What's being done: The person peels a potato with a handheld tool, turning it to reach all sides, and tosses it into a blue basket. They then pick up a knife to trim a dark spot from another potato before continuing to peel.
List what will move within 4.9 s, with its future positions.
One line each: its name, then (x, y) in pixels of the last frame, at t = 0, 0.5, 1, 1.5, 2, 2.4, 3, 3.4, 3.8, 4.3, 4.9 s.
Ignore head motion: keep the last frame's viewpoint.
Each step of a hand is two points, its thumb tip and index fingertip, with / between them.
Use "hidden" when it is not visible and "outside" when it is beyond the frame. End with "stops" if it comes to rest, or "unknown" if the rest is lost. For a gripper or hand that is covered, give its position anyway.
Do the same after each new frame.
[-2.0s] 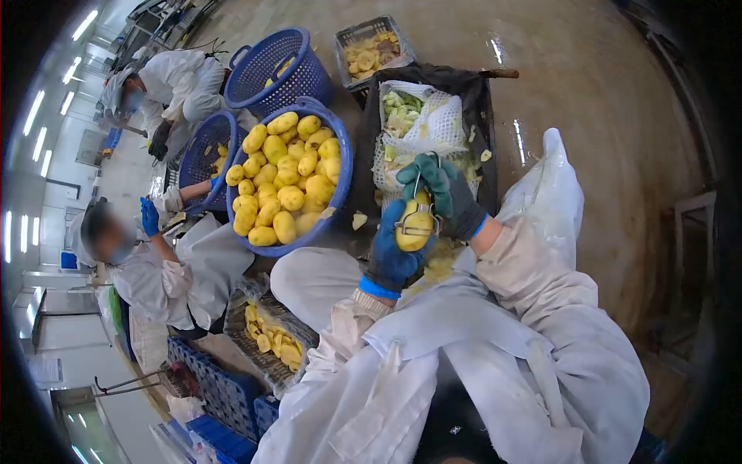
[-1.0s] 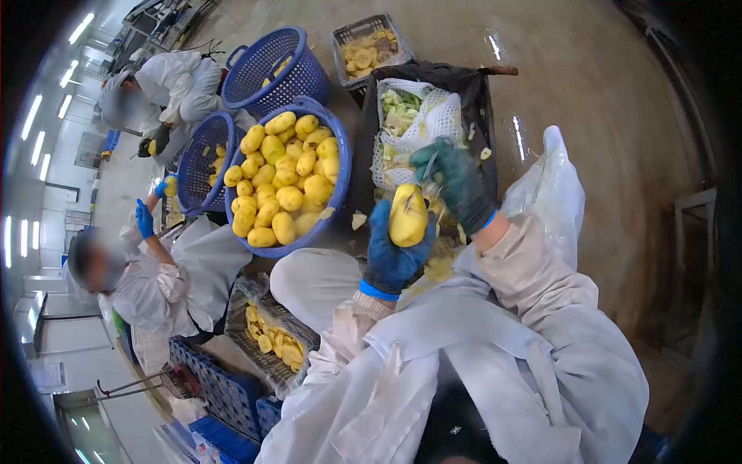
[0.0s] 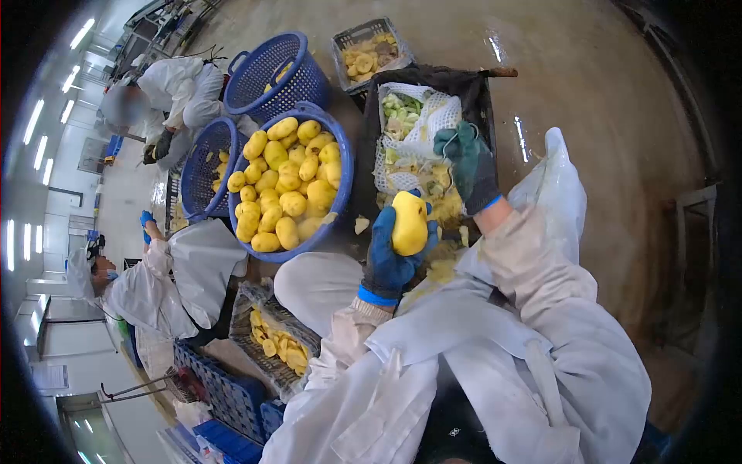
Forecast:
yellow potato: (409, 224) (407, 225) (408, 220) (413, 222) (412, 217) (402, 219) (422, 212) (427, 234) (421, 226) (428, 230) (413, 230)
metal peeler: (449, 160) (441, 167) (443, 173) (425, 187) (421, 185) (441, 172) (450, 188) (434, 195) (452, 163) (456, 155) (444, 171)
left hand: (385, 210)/(409, 199) (383, 208)/(403, 199) (384, 207)/(410, 197) (394, 213)/(413, 199) (410, 214)/(402, 194) (379, 203)/(401, 191) (423, 226)/(416, 196) (432, 256)/(433, 228) (441, 252)/(435, 228) (438, 247)/(421, 212) (427, 239)/(405, 207)
right hand: (459, 126)/(445, 132) (449, 135)/(438, 144) (456, 139)/(437, 149) (445, 144)/(424, 157) (440, 147)/(418, 160) (456, 137)/(436, 144) (473, 155)/(450, 159) (449, 160)/(436, 166) (464, 139)/(450, 142) (460, 131)/(450, 133) (449, 139)/(436, 143)

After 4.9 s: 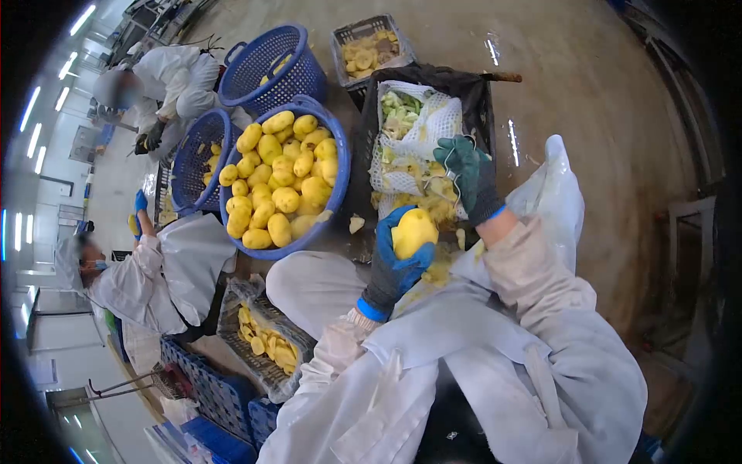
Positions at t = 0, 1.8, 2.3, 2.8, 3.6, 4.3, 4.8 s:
yellow potato: (414, 233) (391, 227) (214, 52) hidden hidden hidden hidden
yellow potato: (315, 190) (315, 190) (315, 190) (315, 190) (334, 152) hidden hidden
metal peeler: (448, 174) (470, 136) (476, 143) (470, 146) (469, 137) (491, 118) hidden
left hand: (429, 243)/(407, 209) (377, 219)/(414, 212) (287, 94)/(295, 88) (282, 193)/(274, 177) (413, 142)/(394, 117) (523, 105)/(520, 102) (672, 63)/(660, 75)
right hand: (454, 142)/(441, 145) (471, 106)/(464, 115) (473, 109)/(469, 115) (462, 104)/(444, 114) (474, 105)/(452, 126) (519, 88)/(510, 100) (634, 163)/(620, 167)

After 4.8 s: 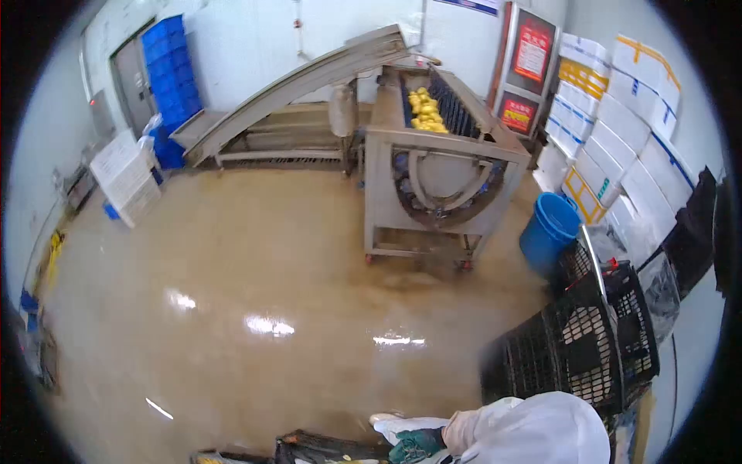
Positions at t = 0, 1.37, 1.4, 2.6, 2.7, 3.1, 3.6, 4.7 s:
left hand: (330, 405)/(326, 394) (315, 437)/(322, 422) (315, 447)/(322, 432) outside outside outside outside outside
right hand: (378, 424)/(377, 425) (390, 421)/(390, 424) (392, 427)/(390, 431) outside outside outside outside outside

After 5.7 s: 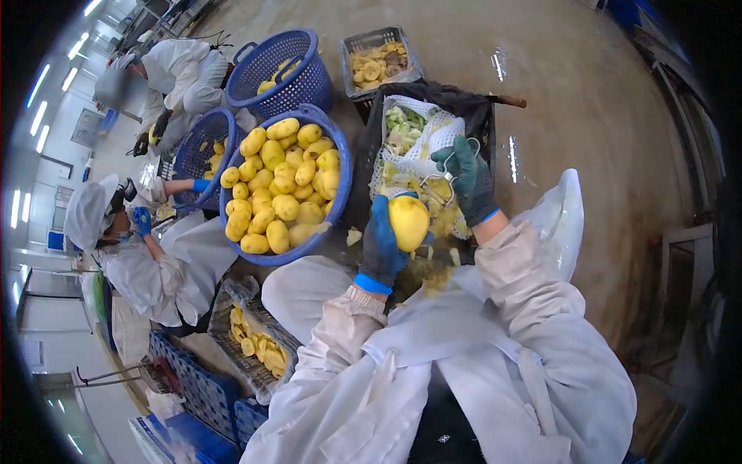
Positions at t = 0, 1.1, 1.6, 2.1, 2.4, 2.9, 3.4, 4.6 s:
metal peeler: (441, 181) (441, 181) (437, 184) (438, 183) (431, 196) (447, 187) (456, 182) (413, 209)
left hand: (420, 222)/(400, 198) (402, 208)/(389, 179) (411, 220)/(383, 187) (401, 220)/(381, 192) (412, 225)/(399, 197) (402, 218)/(396, 200) (427, 234)/(404, 204) (391, 216)/(407, 202)
right hand: (450, 143)/(433, 161) (453, 150)/(439, 159) (452, 147)/(433, 163) (452, 149)/(433, 161) (447, 154)/(427, 169) (457, 163)/(441, 171) (467, 155)/(447, 167) (444, 158)/(420, 174)

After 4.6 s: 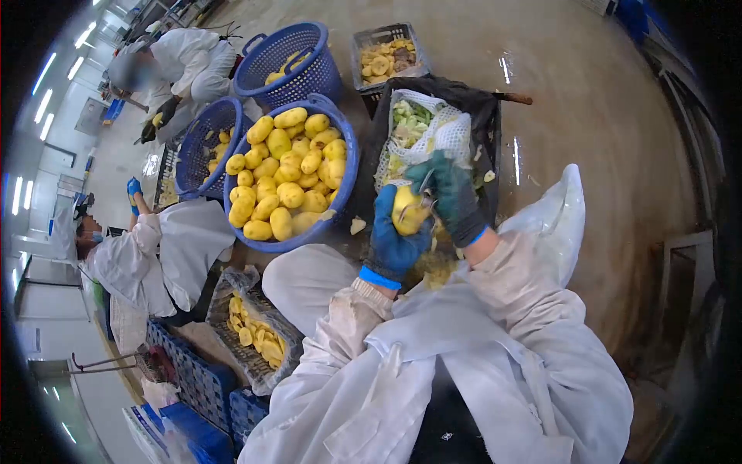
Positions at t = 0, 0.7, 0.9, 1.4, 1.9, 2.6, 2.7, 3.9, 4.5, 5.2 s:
yellow potato: (409, 210) (409, 214) (416, 223) (408, 213) (412, 219) (409, 214) (407, 215) (418, 209) stops
metal peeler: (420, 195) (459, 166) (422, 203) (413, 188) (453, 171) (451, 167) (459, 165) (448, 171) (445, 178) (443, 179)
left hand: (398, 200)/(414, 188) (419, 221)/(407, 192) (427, 230)/(414, 195) (424, 229)/(406, 196) (430, 236)/(403, 188) (391, 214)/(413, 200) (390, 208)/(411, 194) (405, 210)/(415, 186) (394, 204)/(410, 186) (390, 194)/(410, 185)
right hand: (452, 146)/(428, 161) (469, 139)/(445, 147) (437, 154)/(418, 166) (424, 143)/(408, 157) (466, 135)/(445, 146) (472, 135)/(441, 150) (470, 136)/(446, 147) (471, 136)/(448, 146) (466, 139)/(443, 147) (466, 150)/(444, 160)

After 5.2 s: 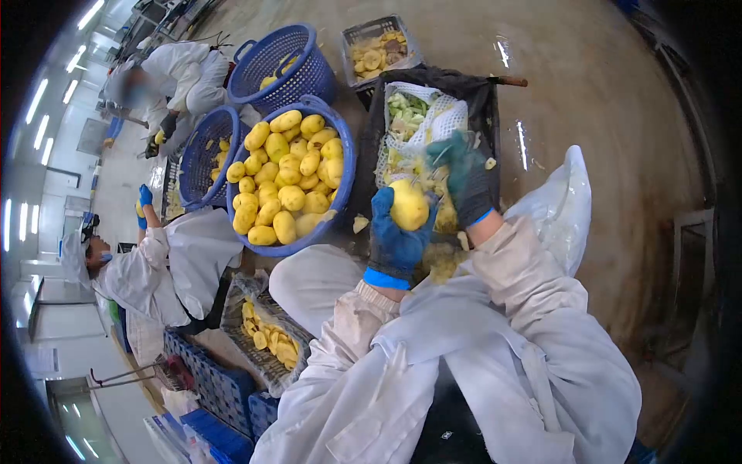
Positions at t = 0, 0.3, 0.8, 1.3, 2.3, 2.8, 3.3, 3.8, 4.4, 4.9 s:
yellow potato: (408, 205) (404, 204) (401, 204) (407, 204) (411, 201) (401, 204) (406, 212) (374, 197) (263, 229) (229, 343)
metal peeler: (438, 172) (440, 172) (454, 159) (427, 177) (430, 179) (459, 156) (438, 157) (522, 69) hidden hidden
knife with wooden handle: (497, 80) (497, 80) (497, 80) (497, 80) (497, 80) (497, 80) (497, 80) (497, 80) (498, 74) (220, 354)
left hand: (384, 191)/(404, 181) (389, 193)/(402, 181) (377, 191)/(394, 180) (383, 192)/(400, 181) (387, 193)/(403, 179) (378, 196)/(394, 181) (393, 202)/(405, 192) (350, 190)/(368, 180) (242, 236)/(251, 217) (221, 356)/(220, 345)
right hand: (459, 139)/(437, 152) (453, 144)/(435, 148) (468, 133)/(439, 147) (452, 137)/(432, 151) (451, 132)/(433, 147) (471, 124)/(451, 134) (455, 131)/(439, 130) (515, 71)/(516, 58) (505, 79)/(505, 78) (250, 340)/(226, 341)

